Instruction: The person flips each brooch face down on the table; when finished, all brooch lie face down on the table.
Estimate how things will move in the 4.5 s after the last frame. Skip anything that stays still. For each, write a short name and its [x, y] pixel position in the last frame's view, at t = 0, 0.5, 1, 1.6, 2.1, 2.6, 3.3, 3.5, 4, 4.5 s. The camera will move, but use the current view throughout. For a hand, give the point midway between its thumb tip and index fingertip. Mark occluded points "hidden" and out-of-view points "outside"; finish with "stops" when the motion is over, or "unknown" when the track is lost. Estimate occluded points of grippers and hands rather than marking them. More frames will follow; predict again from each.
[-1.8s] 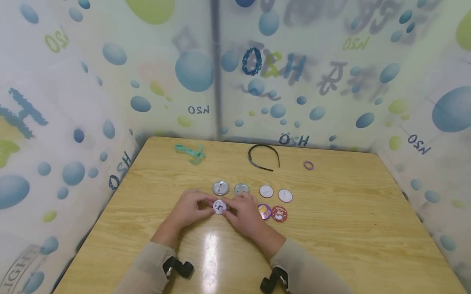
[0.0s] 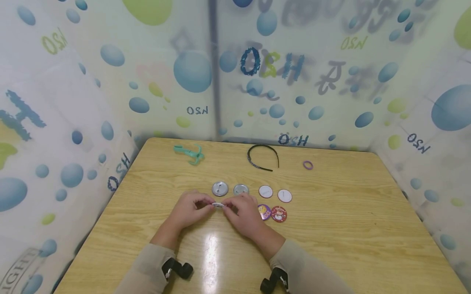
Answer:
left hand: [211, 206] [213, 209] [213, 210] [212, 210] [213, 209] [224, 209] [234, 214] stops
right hand: [217, 208] [217, 209] [216, 209] [217, 211] [218, 209] [236, 204] [242, 212] stops

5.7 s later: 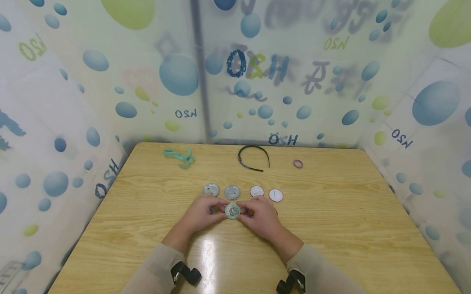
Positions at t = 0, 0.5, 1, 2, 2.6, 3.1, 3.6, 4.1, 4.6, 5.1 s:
left hand: [226, 211] [225, 210] [225, 210] [224, 212] [226, 214] [225, 213] [224, 213] [225, 211] [235, 215] [247, 216]
right hand: [232, 211] [233, 210] [233, 210] [234, 210] [231, 213] [231, 216] [232, 217] [239, 214] [255, 213] [268, 216]

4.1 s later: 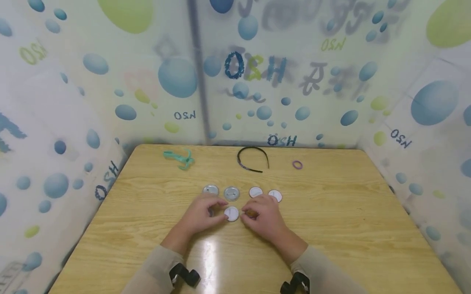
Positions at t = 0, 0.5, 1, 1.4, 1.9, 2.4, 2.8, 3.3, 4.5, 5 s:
left hand: [224, 211] [233, 216] [246, 217] [245, 215] [248, 215] stops
right hand: [238, 214] [253, 214] [267, 216] [257, 216] [254, 217] [253, 217] [254, 216] [254, 215] [257, 212] [257, 213]

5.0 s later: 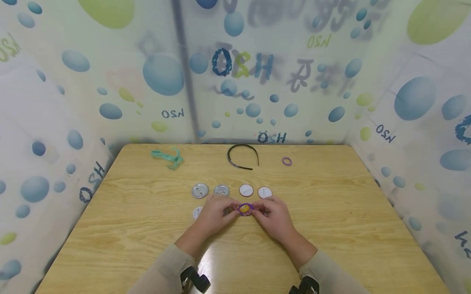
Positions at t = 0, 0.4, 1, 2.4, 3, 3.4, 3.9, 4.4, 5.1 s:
left hand: [237, 210] [237, 211] [236, 212] [238, 213] [238, 213] [248, 216] [260, 213] stops
right hand: [247, 211] [247, 210] [246, 210] [245, 213] [246, 213] [257, 209] [269, 211] stops

